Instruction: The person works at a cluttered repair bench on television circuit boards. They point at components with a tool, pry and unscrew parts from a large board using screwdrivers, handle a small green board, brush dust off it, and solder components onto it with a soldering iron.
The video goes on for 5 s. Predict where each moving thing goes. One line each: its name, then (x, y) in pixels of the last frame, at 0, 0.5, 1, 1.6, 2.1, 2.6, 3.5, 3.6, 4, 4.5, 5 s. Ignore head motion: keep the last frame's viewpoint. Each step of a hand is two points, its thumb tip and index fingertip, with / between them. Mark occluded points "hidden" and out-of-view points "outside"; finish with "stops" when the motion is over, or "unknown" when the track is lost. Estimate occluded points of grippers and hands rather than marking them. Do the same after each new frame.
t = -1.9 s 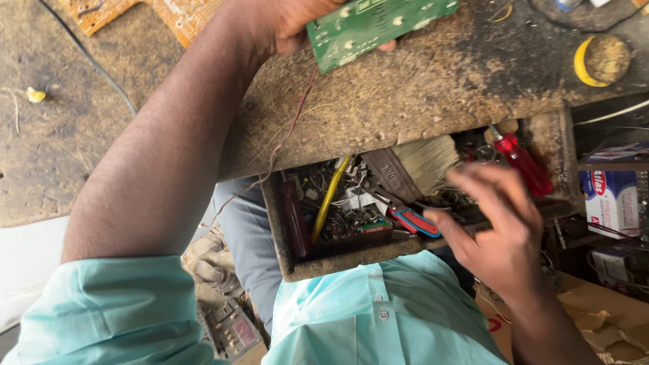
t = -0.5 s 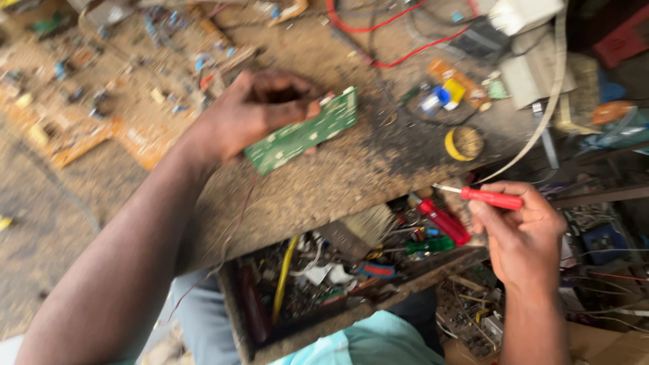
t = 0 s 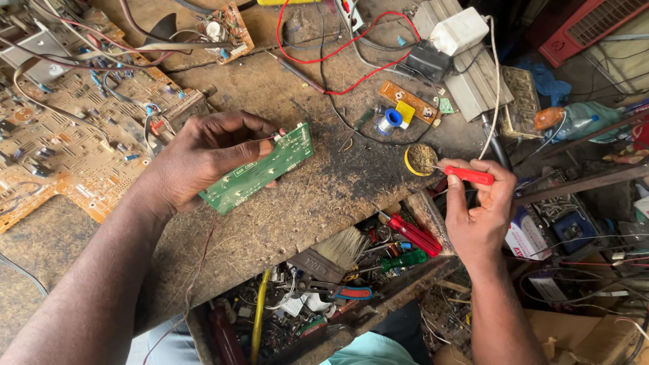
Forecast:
small green circuit board: (260, 170) (258, 170) (267, 167) stops
small red-handled screwdriver: (462, 173) (457, 175) (463, 178) (346, 139) (335, 147) (336, 148) (330, 148) (330, 149) (332, 149) (337, 148) (330, 150)
left hand: (265, 151)/(277, 138) (268, 151)/(278, 141) (271, 145)/(285, 132) stops
right hand: (452, 178)/(474, 163) (450, 179)/(469, 163) (454, 177)/(476, 176) (349, 145)/(346, 132) (342, 150)/(336, 139) (342, 150)/(336, 140) (337, 151)/(332, 140) (336, 153)/(331, 142) (339, 151)/(333, 141) (344, 149)/(337, 140) (339, 151)/(333, 141)

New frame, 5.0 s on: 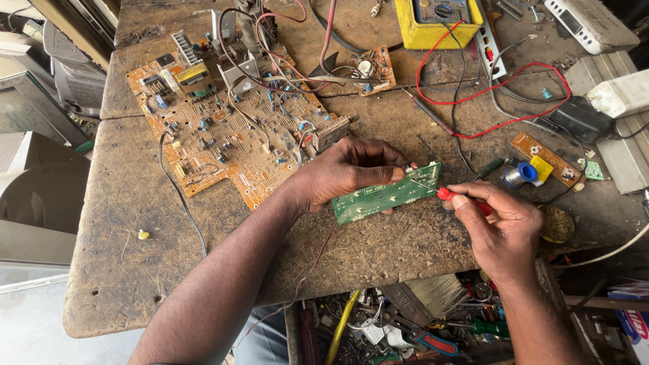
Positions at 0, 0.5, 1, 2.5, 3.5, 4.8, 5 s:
small green circuit board: (386, 195) (386, 195) (386, 198) (385, 201) (386, 209) stops
small red-handled screwdriver: (450, 196) (452, 195) (473, 191) (437, 205) stops
black-handled soldering iron: outside outside outside hidden (520, 244) stops
left hand: (401, 178)/(410, 171) (402, 178)/(412, 170) (396, 186)/(412, 171) (395, 187)/(409, 171) (405, 200)/(413, 185) (406, 201)/(410, 188) (404, 200)/(408, 188)
right hand: (459, 199)/(454, 187) (464, 195)/(458, 187) (465, 186)/(475, 178) outside (547, 262)/(544, 253) (529, 262)/(532, 247) (531, 264)/(539, 250)

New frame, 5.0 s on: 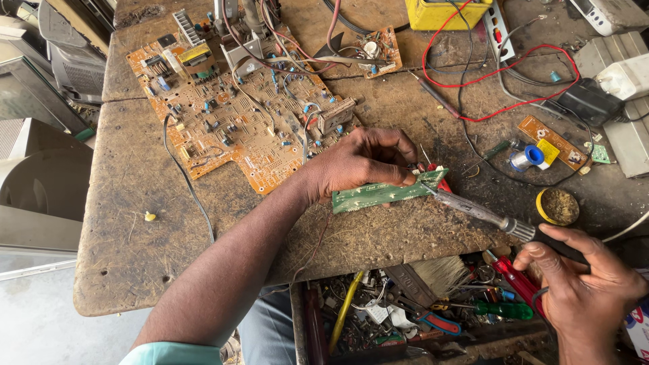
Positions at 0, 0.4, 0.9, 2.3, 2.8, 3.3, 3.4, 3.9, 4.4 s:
black-handled soldering iron: (520, 229) (518, 228) (512, 236) (530, 229) (523, 228) (527, 219) (528, 216) (522, 214) (520, 214)
left hand: (410, 182)/(414, 171) (413, 182)/(416, 171) (414, 181)/(417, 170) (422, 179)/(425, 165) (422, 179)/(424, 167) (421, 181)/(426, 168) (420, 179)/(427, 167) (421, 179)/(420, 172) (422, 181)/(419, 170)
right hand: (534, 246)/(542, 232) (540, 243)/(538, 230) (526, 253)/(532, 240) (553, 248)/(555, 232) (544, 247)/(548, 230) (549, 237)/(553, 223) (552, 232)/(554, 217) (542, 226)/(543, 210) (541, 227)/(543, 213)

